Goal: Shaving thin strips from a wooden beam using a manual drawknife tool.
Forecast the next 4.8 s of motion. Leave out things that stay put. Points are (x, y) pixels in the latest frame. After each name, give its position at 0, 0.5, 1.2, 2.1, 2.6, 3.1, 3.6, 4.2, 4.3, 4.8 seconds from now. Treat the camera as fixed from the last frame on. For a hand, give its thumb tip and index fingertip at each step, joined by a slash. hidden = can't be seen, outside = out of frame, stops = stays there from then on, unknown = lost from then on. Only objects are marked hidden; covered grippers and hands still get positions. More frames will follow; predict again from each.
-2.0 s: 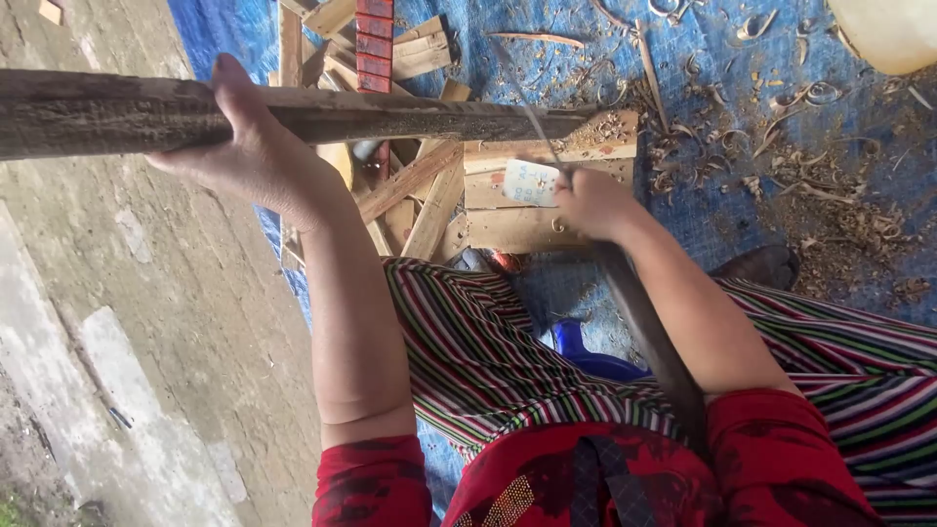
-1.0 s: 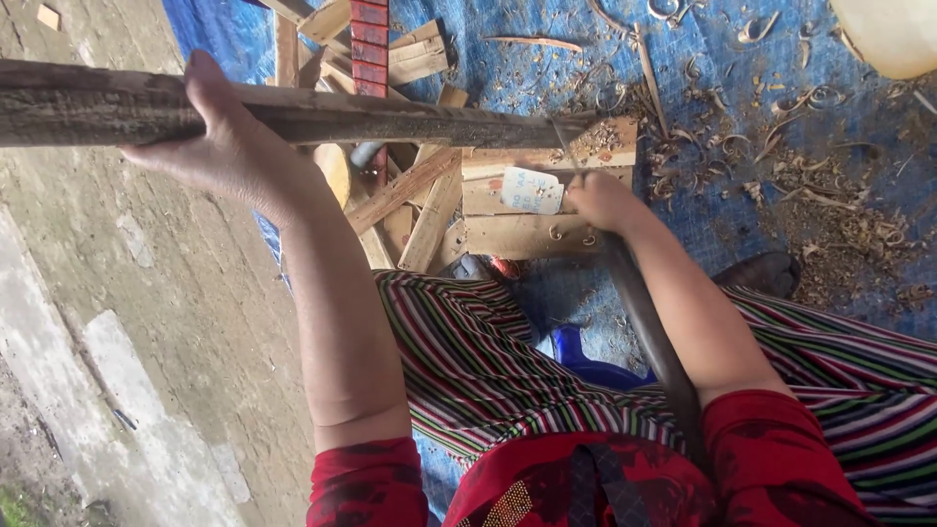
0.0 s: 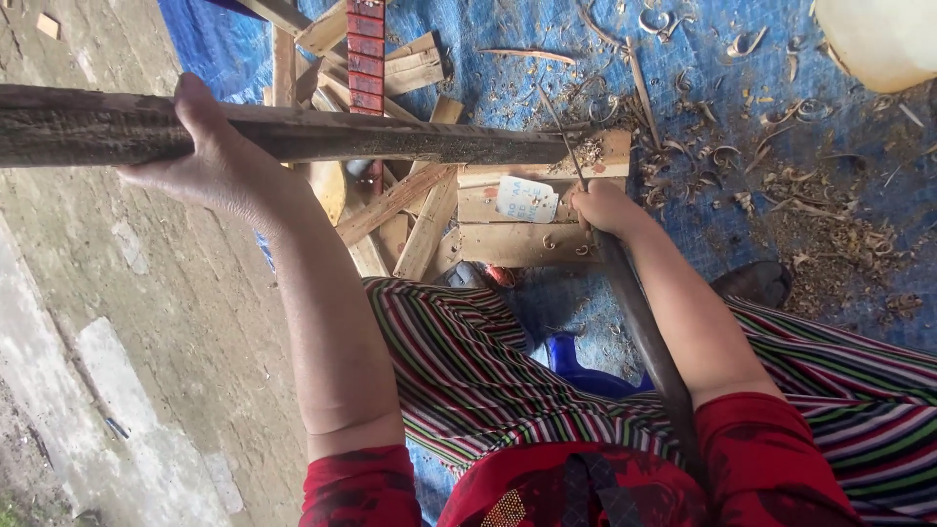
long dark wooden beam: (293, 133) (287, 134) (287, 136) (213, 159) (217, 169) (224, 164) (215, 166) (224, 157) (228, 161) (244, 163)
long-handled knife: (609, 246) (616, 244) (618, 247) (543, 292) (557, 291) (577, 285) (567, 290) (563, 290) (597, 269) (609, 264)
left hand: (190, 87)/(122, 116) (192, 84)/(122, 120) (197, 94)/(141, 116) (239, 137)/(228, 111) (240, 141)/(222, 123) (243, 136)/(240, 121) (213, 138)/(230, 120) (201, 130)/(235, 127) (189, 135)/(240, 133) (187, 143)/(246, 147)
right hand: (579, 203)/(573, 212) (587, 203)/(591, 222) (583, 196)/(576, 208) (514, 267)/(506, 264) (511, 252)/(511, 260) (539, 245)/(533, 255) (529, 257)/(523, 263) (524, 257)/(522, 261) (561, 222)/(553, 230) (571, 199)/(576, 220)

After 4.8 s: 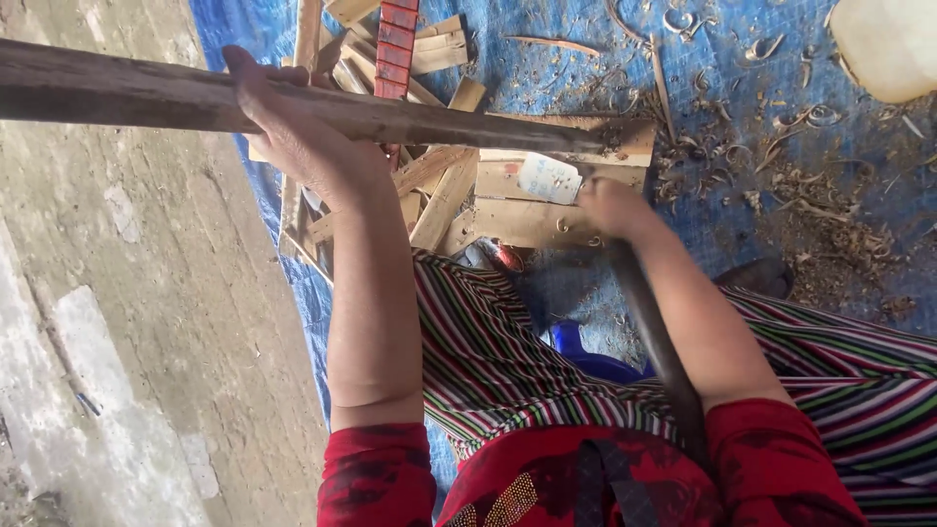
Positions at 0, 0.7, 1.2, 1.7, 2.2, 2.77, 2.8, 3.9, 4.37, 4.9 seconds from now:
long dark wooden beam: (286, 105) (260, 85) (284, 103) (279, 94) (288, 128) (287, 124) (285, 118) (297, 127) (268, 135) (304, 123)
long-handled knife: (619, 252) (612, 250) (602, 257) (596, 257) (592, 260) (587, 265) (587, 261) (595, 280) (615, 261) (589, 275)
left hand: (234, 75)/(287, 91) (225, 42)/(234, 38) (329, 107)/(312, 45) (325, 102)/(328, 42) (347, 129)/(342, 67) (339, 123)/(338, 71) (337, 120)/(335, 68) (354, 133)/(336, 70) (304, 122)/(307, 73) (332, 115)/(335, 70)
right hand: (587, 185)/(589, 207) (579, 201)/(585, 216) (562, 211)/(557, 228) (565, 221)/(552, 226) (559, 223)/(547, 233) (555, 223)/(543, 229) (555, 221)/(543, 228) (561, 250)/(544, 256) (588, 220)/(573, 226) (563, 249)/(556, 240)

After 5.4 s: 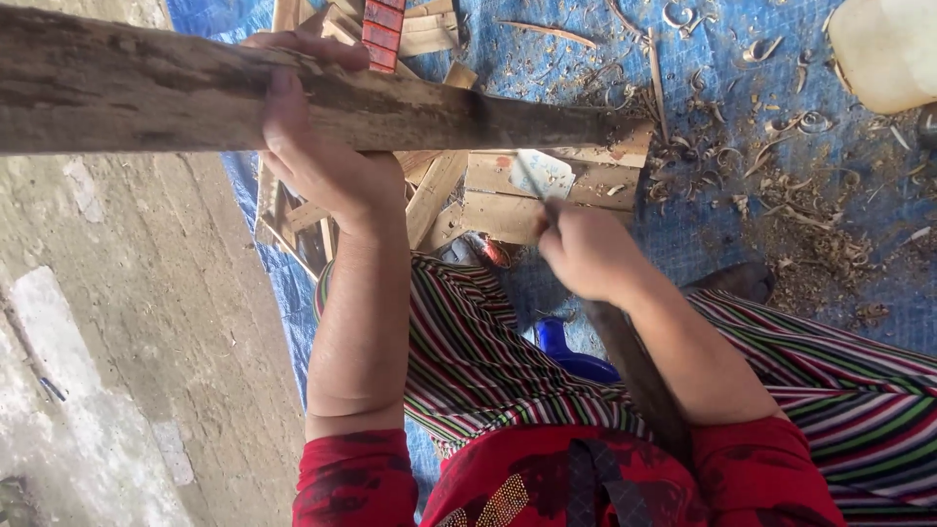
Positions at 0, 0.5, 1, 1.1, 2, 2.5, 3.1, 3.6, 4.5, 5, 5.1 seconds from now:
long dark wooden beam: (307, 105) (323, 110) (314, 104) (315, 105) (347, 78) (343, 91) (321, 102) (334, 90) (341, 84) (369, 79) (369, 76)
long-handled knife: (581, 271) (577, 273) (586, 261) (615, 252) (621, 265) (598, 268) (605, 266) (611, 265) (628, 260) stops
left hand: (291, 88)/(302, 49) (305, 88)/(318, 66) (289, 78)/(301, 54) (296, 84)/(290, 56) (240, 88)/(291, 14) (289, 36)/(269, 16) (285, 62)/(287, 61) (289, 55)/(301, 55) (276, 47)/(301, 53) (296, 58)/(304, 22) (296, 59)/(304, 23)
right hand: (546, 231)/(538, 234) (542, 243)/(532, 245) (550, 211)/(544, 226) (584, 180)/(586, 210) (598, 217)/(577, 221) (567, 222)/(565, 225) (570, 220)/(568, 225) (580, 216)/(579, 223) (601, 214)/(607, 241) (605, 213)/(601, 228) (607, 215)/(603, 230)

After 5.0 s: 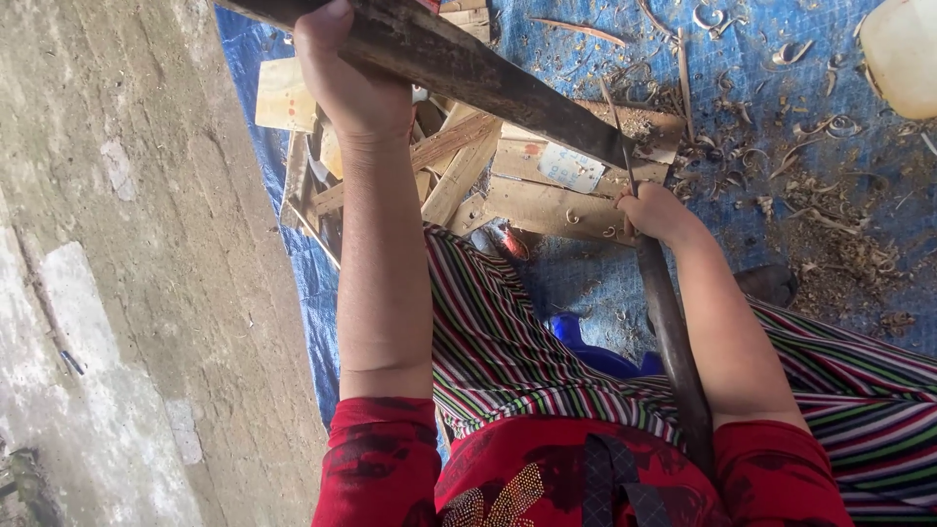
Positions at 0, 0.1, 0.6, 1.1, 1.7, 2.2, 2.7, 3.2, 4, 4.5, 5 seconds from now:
long dark wooden beam: (403, 44) (403, 41) (389, 47) (386, 44) (343, 100) (359, 42) (393, 34) (441, 32) outside (360, 12) (428, 45)
long-handled knife: (649, 249) (649, 247) (617, 263) (623, 264) (636, 245) (618, 249) (622, 250) (631, 254) (618, 260) (628, 265) (620, 269)
left hand: (333, 18)/outside (332, 18)/outside (352, 25)/outside (368, 40)/(415, 14) (408, 161)/(455, 88) (441, 60)/(428, 12) (455, 10)/(453, 6) (504, 23)/(504, 2) outside outside outside
right hand: (624, 203)/(620, 218) (626, 204)/(621, 219) (583, 205)/(573, 213) (590, 218)/(575, 220) (614, 195)/(600, 200) (591, 199)/(575, 206) (576, 192)/(579, 204) (597, 191)/(597, 213) (570, 196)/(578, 234) (600, 227)/(574, 226) (593, 226)/(571, 230)

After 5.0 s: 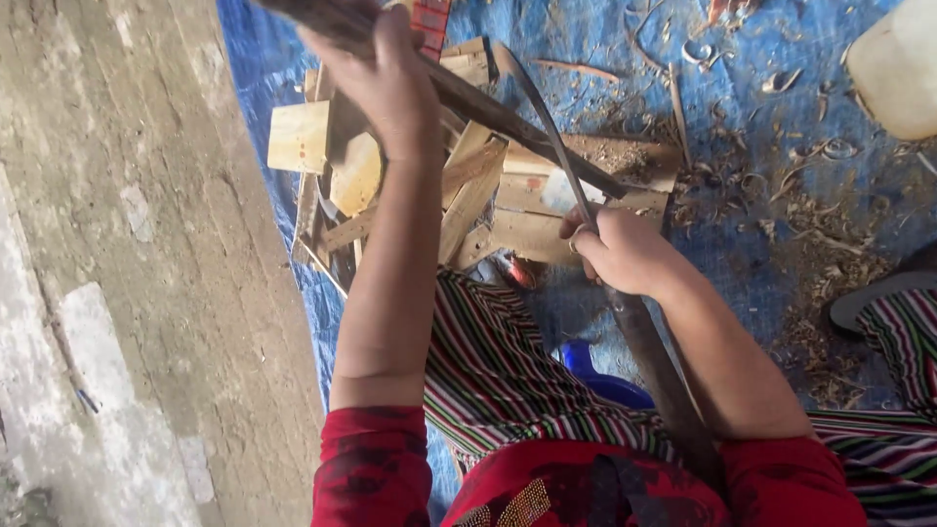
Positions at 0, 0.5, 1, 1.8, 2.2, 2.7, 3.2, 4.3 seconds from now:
long dark wooden beam: (427, 76) (432, 69) (431, 60) (433, 62) (429, 60) (441, 61) (452, 63) outside
long-handled knife: (615, 281) (624, 274) (635, 267) (612, 279) (636, 271) (623, 269) (620, 275) (633, 280)
left hand: (395, 19)/outside (386, 8)/outside (391, 11)/outside outside (376, 7)/outside outside outside outside
right hand: (587, 240)/(567, 245) (593, 226)/(589, 233) (608, 203)/(613, 217) (584, 236)/(564, 240) (613, 222)/(606, 232) (592, 206)/(599, 229) (602, 227)/(579, 231) (602, 229)/(604, 243)

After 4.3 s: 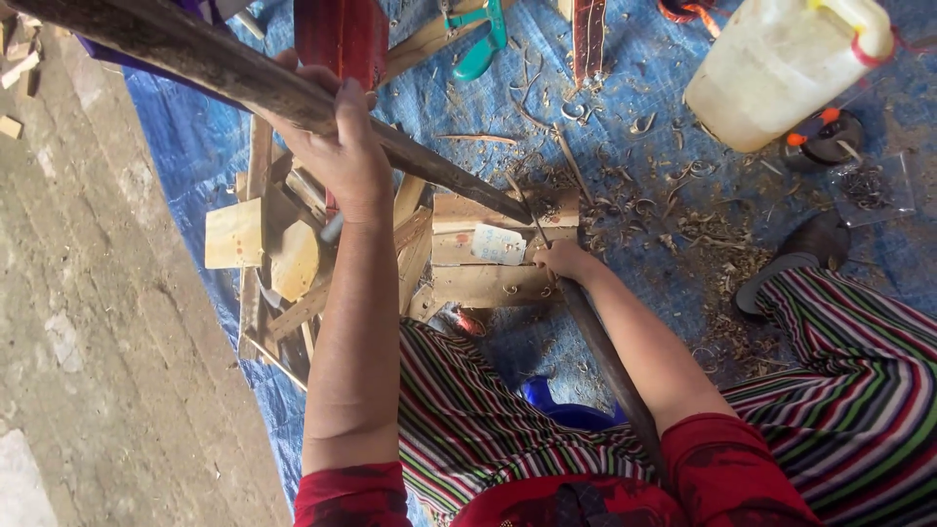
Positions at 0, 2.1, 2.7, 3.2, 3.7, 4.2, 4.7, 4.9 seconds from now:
long dark wooden beam: (300, 100) hidden (349, 142) (347, 143) (345, 146) (350, 137) (333, 143) (327, 136)
long-handled knife: (577, 302) (559, 304) (568, 292) (553, 300) (567, 290) (556, 293) stops
right hand: (539, 261)/(544, 273) (520, 260)/(521, 268) (530, 249)/(532, 260) (513, 257)/(505, 265) (526, 245)/(534, 258) (518, 250)/(522, 260) (525, 261)/(519, 266) (523, 261)/(514, 258)

